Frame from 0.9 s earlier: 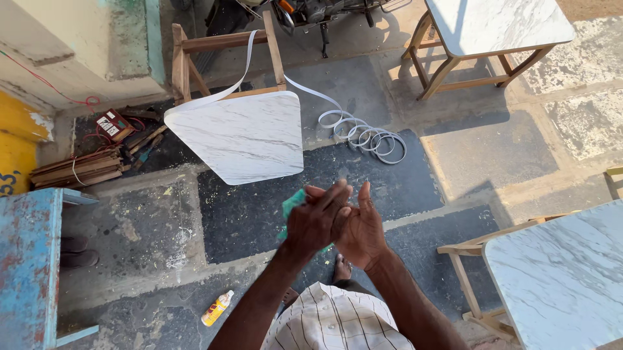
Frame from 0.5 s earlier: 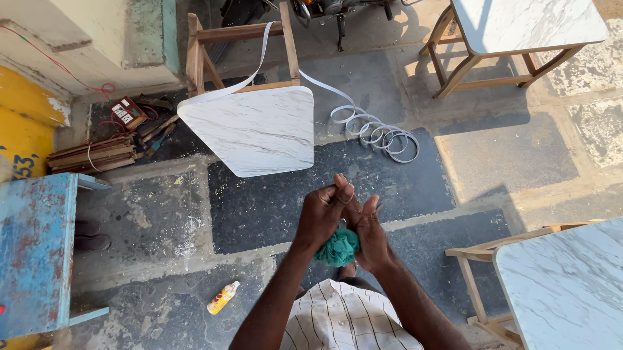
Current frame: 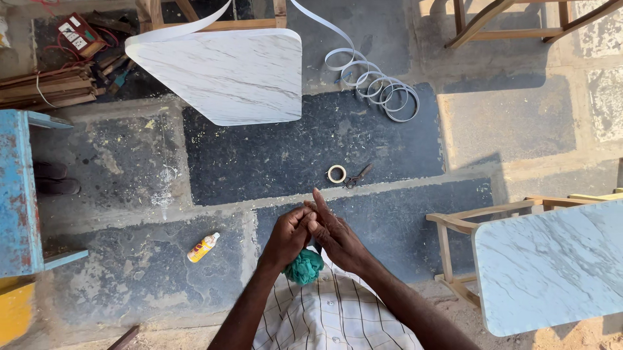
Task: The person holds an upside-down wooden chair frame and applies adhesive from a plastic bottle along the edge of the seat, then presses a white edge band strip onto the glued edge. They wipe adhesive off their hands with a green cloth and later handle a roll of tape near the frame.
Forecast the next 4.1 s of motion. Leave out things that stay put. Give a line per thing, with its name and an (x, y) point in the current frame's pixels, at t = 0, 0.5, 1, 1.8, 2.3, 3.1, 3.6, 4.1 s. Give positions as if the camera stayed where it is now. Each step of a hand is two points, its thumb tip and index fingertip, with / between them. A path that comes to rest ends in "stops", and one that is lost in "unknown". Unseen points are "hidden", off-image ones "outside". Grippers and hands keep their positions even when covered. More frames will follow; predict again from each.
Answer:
green cloth: (304, 266) (263, 211) (286, 159) stops
roll of masking tape: (337, 174) (337, 174) (337, 174) (285, 117) (208, 134) (239, 107) (273, 165) (257, 93)
white edge band strip: (350, 64) (350, 64) (350, 64) (350, 64) outside outside outside (343, 39)
left hand: (313, 216)/(317, 224) (257, 181)/(253, 172) (264, 248)/(261, 253) (295, 107)/(252, 94) (222, 100)/(216, 90) (241, 78)/(237, 68) (273, 139)/(269, 134) (247, 51)/(250, 54)
right hand: (325, 220)/(318, 199) (343, 190)/(344, 171) (329, 189)/(328, 177) (299, 112)/(295, 113) outside outside outside (385, 3)/(379, 9)

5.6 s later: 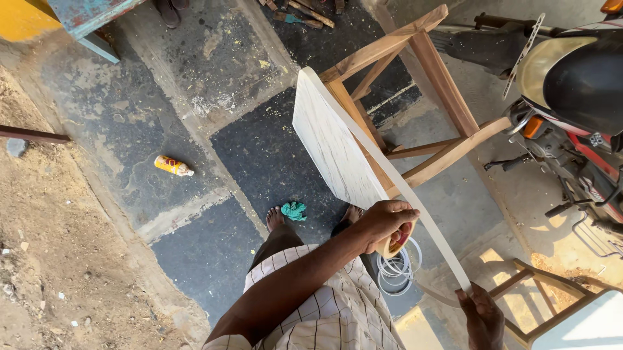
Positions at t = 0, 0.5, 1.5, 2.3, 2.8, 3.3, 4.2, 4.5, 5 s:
roll of masking tape: (397, 236) (297, 175) (266, 152) (307, 151) (330, 190) (338, 201) (297, 166) (300, 164) (341, 149)
white edge band strip: (428, 224) (406, 251) (355, 188) (344, 176) (363, 209) (361, 210) (357, 215) (347, 198) (403, 243)
left hand: (413, 209)/(413, 211) (307, 180)/(286, 162) (281, 152)/(279, 143) (347, 142)/(331, 146) (369, 188)/(352, 191) (374, 206)/(361, 209) (325, 133)/(312, 145) (332, 129)/(318, 140) (338, 175)/(329, 129)
right hand: (460, 293)/(462, 282) (422, 281)/(428, 273) (307, 106)/(311, 78) (359, 182)/(354, 158) (373, 217)/(381, 208) (372, 221)/(381, 213) (356, 132)/(373, 128) (383, 192)/(401, 186) (374, 173)/(373, 161)

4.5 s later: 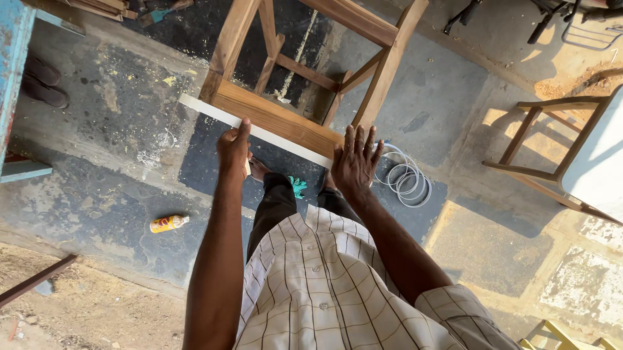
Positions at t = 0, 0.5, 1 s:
roll of masking tape: (245, 165) (247, 162) (225, 171)
white edge band strip: (316, 157) (390, 166) (390, 166)
left hand: (249, 114)/(248, 128) (266, 181)/(215, 157) (197, 187)/(153, 167)
right hand: (337, 144)/(351, 125) (302, 152)/(298, 134) (248, 172)/(253, 166)

